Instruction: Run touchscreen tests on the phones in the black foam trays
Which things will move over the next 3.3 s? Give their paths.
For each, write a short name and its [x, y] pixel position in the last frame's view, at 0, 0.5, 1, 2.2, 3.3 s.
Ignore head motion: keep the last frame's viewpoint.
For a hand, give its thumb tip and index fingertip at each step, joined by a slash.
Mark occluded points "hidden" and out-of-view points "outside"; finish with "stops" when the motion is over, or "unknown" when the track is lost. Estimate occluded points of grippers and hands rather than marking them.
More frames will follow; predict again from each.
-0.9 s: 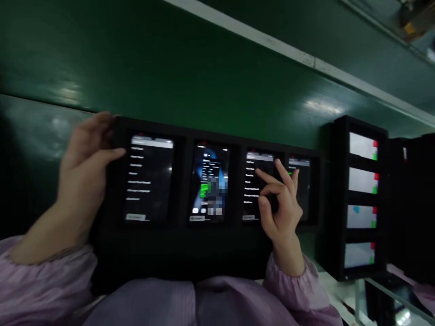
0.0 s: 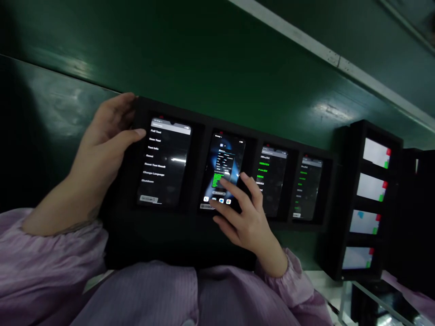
left hand: [150, 136]/[132, 91] [144, 137]/[131, 95] [153, 175]/[131, 99] unknown
right hand: [214, 212]/[212, 203] [220, 211]/[215, 201] [223, 207]/[217, 200] [242, 195]/[229, 198] [217, 201]/[210, 199]

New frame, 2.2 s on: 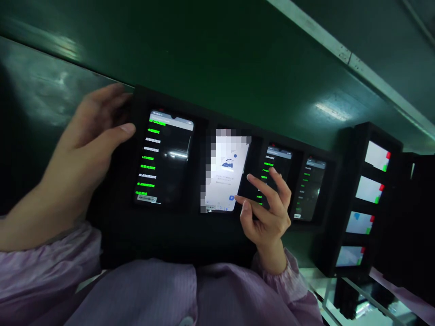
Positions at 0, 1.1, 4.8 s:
right hand: [246, 198]/[233, 200] [219, 203]/[212, 200] [234, 178]/[237, 160]

